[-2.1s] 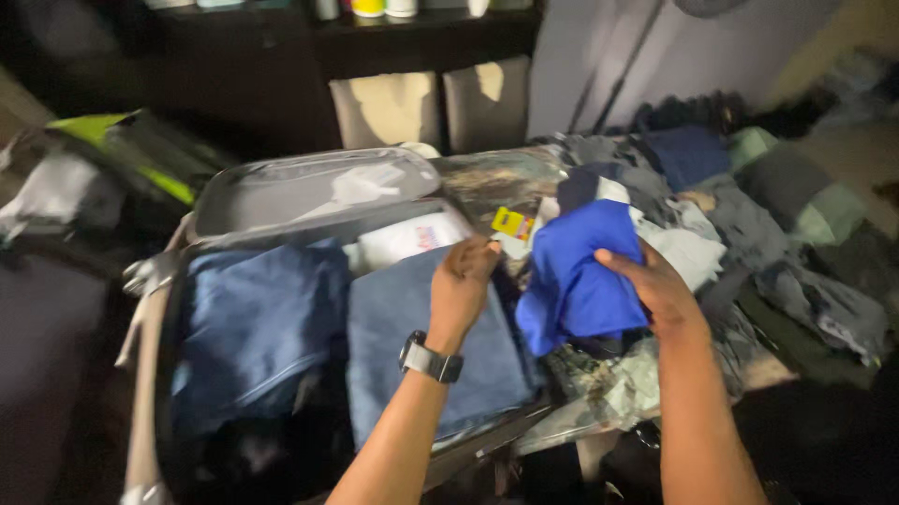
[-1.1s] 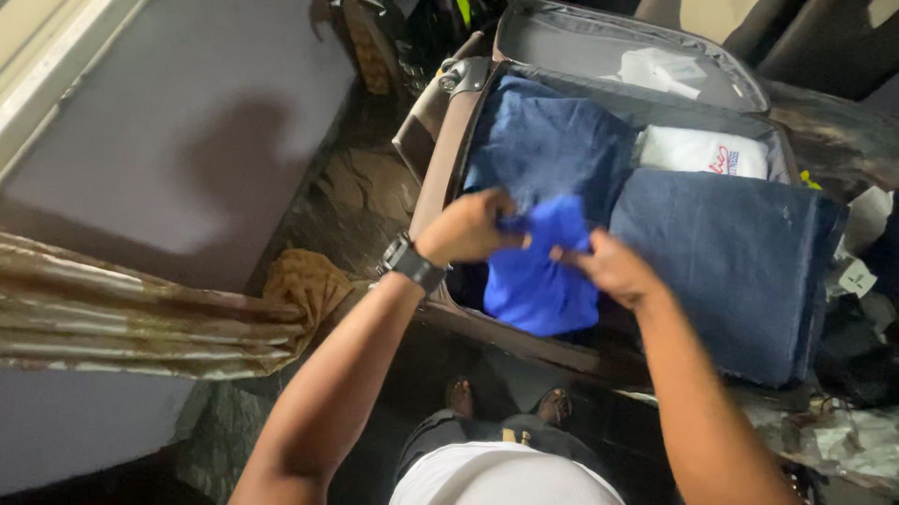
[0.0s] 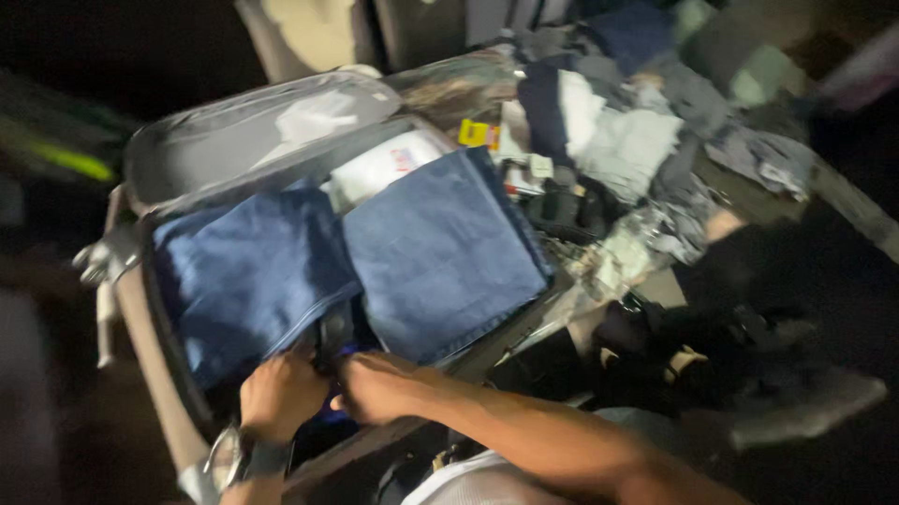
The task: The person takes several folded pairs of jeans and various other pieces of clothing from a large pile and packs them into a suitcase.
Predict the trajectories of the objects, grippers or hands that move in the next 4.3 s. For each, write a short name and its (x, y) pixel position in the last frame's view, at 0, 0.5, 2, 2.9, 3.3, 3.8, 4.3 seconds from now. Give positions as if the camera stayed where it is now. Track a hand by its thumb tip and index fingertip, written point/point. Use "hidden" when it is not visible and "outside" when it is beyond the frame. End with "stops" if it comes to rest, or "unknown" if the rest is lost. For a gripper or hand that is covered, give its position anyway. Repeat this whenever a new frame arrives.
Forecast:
bright blue garment: (336, 393) hidden hidden hidden hidden hidden (331, 363)
light grey folded garment: (628, 150) (628, 150) (646, 152) (726, 100) (661, 178) (642, 178) (597, 217)
left hand: (325, 363)/(317, 355) (594, 198)/(593, 179) (619, 151)/(597, 143) (682, 62)/(668, 32) (692, 134)/(666, 121) (645, 145)/(641, 141) (581, 186)/(572, 173)
right hand: (349, 404)/(364, 394) (606, 194)/(592, 190) (667, 161)/(668, 162) (745, 99)/(740, 89) (687, 120)/(677, 125) (665, 163)/(677, 141) (607, 200)/(586, 192)

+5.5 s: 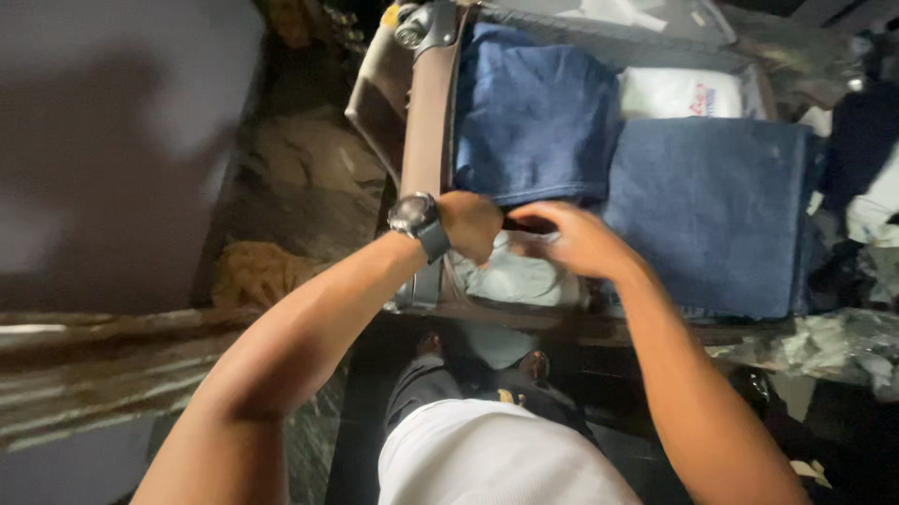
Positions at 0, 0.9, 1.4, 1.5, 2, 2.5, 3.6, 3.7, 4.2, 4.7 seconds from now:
light grey folded garment: (513, 275) (464, 259) (522, 261) stops
white folded T-shirt: (878, 210) (878, 210) (878, 210) (878, 210) (878, 210) (898, 181) outside outside outside outside
navy folded garment: (860, 140) (860, 140) (860, 140) (860, 140) (860, 140) (850, 147) (768, 163) (788, 160) (859, 149) (859, 149)
left hand: (480, 267)/(483, 238) (448, 263)/(446, 247) (510, 265)/(503, 248) (595, 257)/(583, 243) (896, 239)/(890, 232) (861, 188)/(851, 163) (788, 163)/(779, 143) (821, 158)/(816, 133) outside outside
right hand: (519, 257)/(517, 225) (481, 286)/(488, 278) (543, 301)/(537, 285) (623, 290)/(610, 273) outside outside outside outside outside outside

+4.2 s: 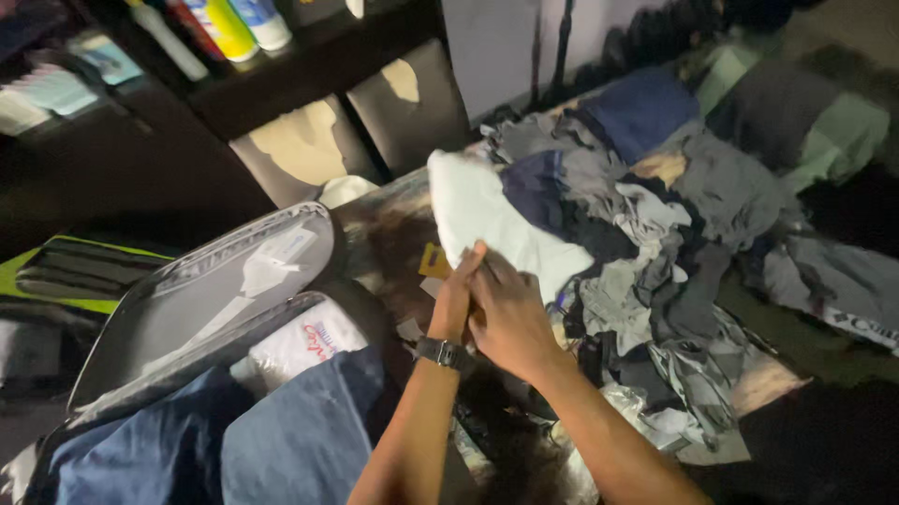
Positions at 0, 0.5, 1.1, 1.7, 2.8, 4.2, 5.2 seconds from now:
white folded T-shirt: (494, 227) (417, 354) (316, 497) (352, 503) outside outside outside
left hand: (479, 247)/(490, 250) (359, 351)/(395, 335) (236, 475)/(262, 441) (227, 470)/(257, 444) outside outside outside
right hand: (478, 310)/(476, 268) (537, 311)/(516, 301) (359, 428)/(370, 391) (365, 427)/(362, 376) outside outside outside

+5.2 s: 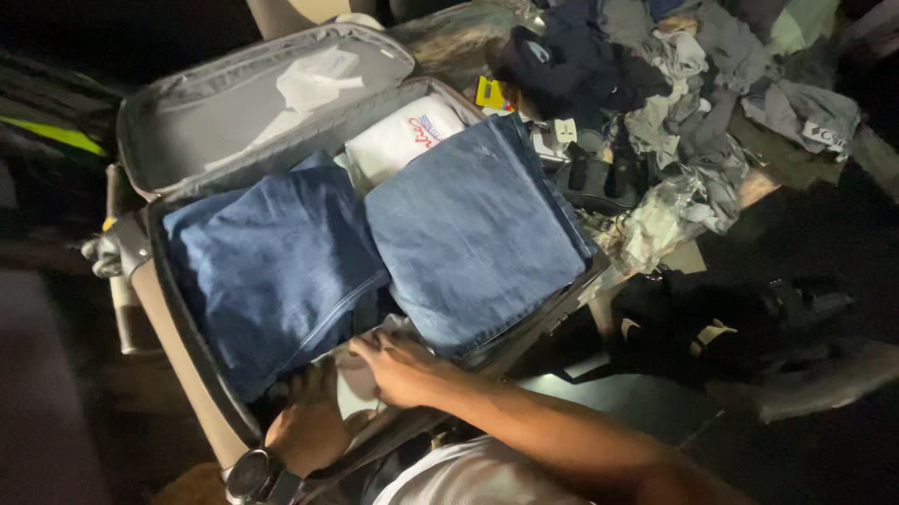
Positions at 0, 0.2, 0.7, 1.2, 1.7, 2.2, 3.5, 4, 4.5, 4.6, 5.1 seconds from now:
white folded T-shirt: (357, 382) (353, 349) (397, 391) stops
navy folded garment: (562, 67) (562, 67) (562, 67) (562, 67) (561, 66) (540, 76) (563, 60) (571, 77) (586, 68) (598, 55) (651, 18)
left hand: (373, 413)/(331, 349) (362, 416)/(345, 360) (470, 292)/(469, 281) (600, 104)/(595, 98) (523, 122)/(520, 121) (488, 105)/(480, 120) (547, 59)/(530, 45) (565, 61)/(552, 57) (576, 56)/(558, 52) (595, 36)/(575, 23) outside
right hand: (385, 393)/(357, 346) (392, 383)/(372, 350) (477, 315)/(466, 300) (601, 117)/(597, 106) (539, 95)/(560, 82) (529, 128)/(521, 109) (554, 123)/(554, 113) (566, 126)/(560, 123) (591, 104)/(580, 105) (602, 98)/(589, 97) (722, 26)/(675, 38)

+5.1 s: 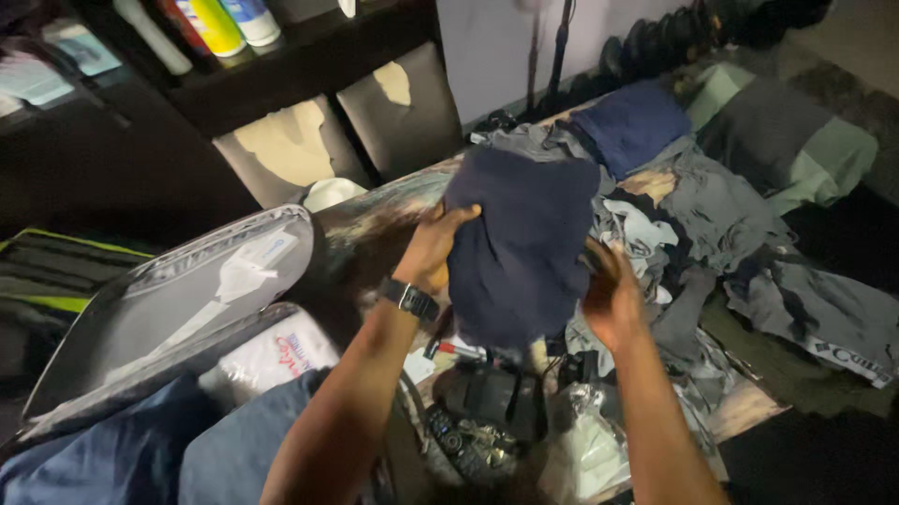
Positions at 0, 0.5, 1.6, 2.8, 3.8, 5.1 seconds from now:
navy folded garment: (520, 245) (417, 398) outside outside outside outside
left hand: (475, 209)/(476, 190) (339, 343)/(341, 322) outside outside outside outside
right hand: (619, 248)/(584, 243) (456, 356)/(462, 340) outside outside outside outside

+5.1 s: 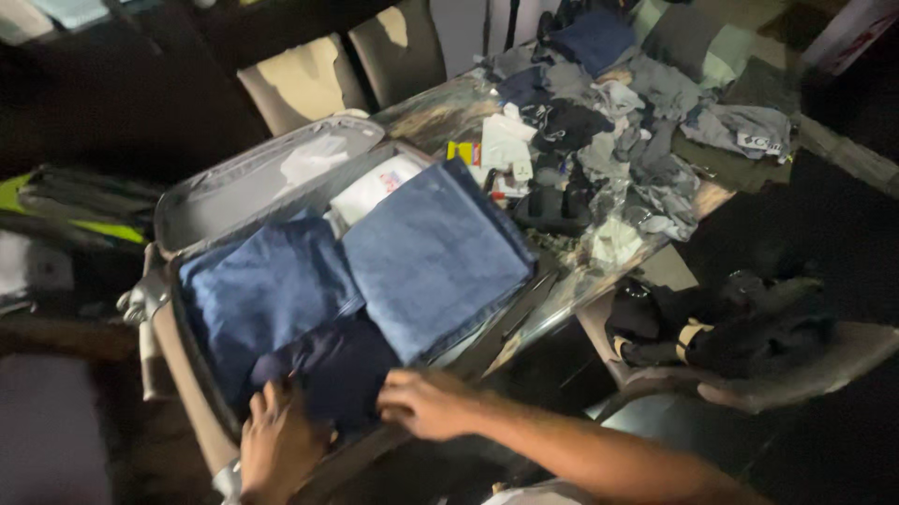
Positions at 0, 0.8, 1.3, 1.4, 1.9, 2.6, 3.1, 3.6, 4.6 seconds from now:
navy folded garment: (334, 372) (384, 306) hidden hidden hidden hidden hidden hidden hidden
dark grey sock: (655, 151) (655, 151) (655, 151) (655, 151) (645, 145) (583, 142) (596, 147) (589, 126) (601, 15)
dark grey patterned sock: hidden hidden hidden hidden hidden (653, 119) (623, 154) (654, 71) (668, 1)
left hand: (334, 429)/(293, 367) (565, 240)/(568, 222) (593, 200)/(591, 185) (600, 181)/(595, 164) (613, 166)/(615, 159) (578, 107)/(589, 111) (585, 116)/(597, 131) (585, 93)/(577, 118) outside
right hand: (388, 420)/(382, 409) (559, 224)/(542, 236) (583, 196)/(568, 212) (592, 177)/(582, 189) (642, 165)/(653, 167) (604, 153)/(600, 148) (619, 167)/(630, 161) (669, 64)/(671, 58) (697, 4)/outside

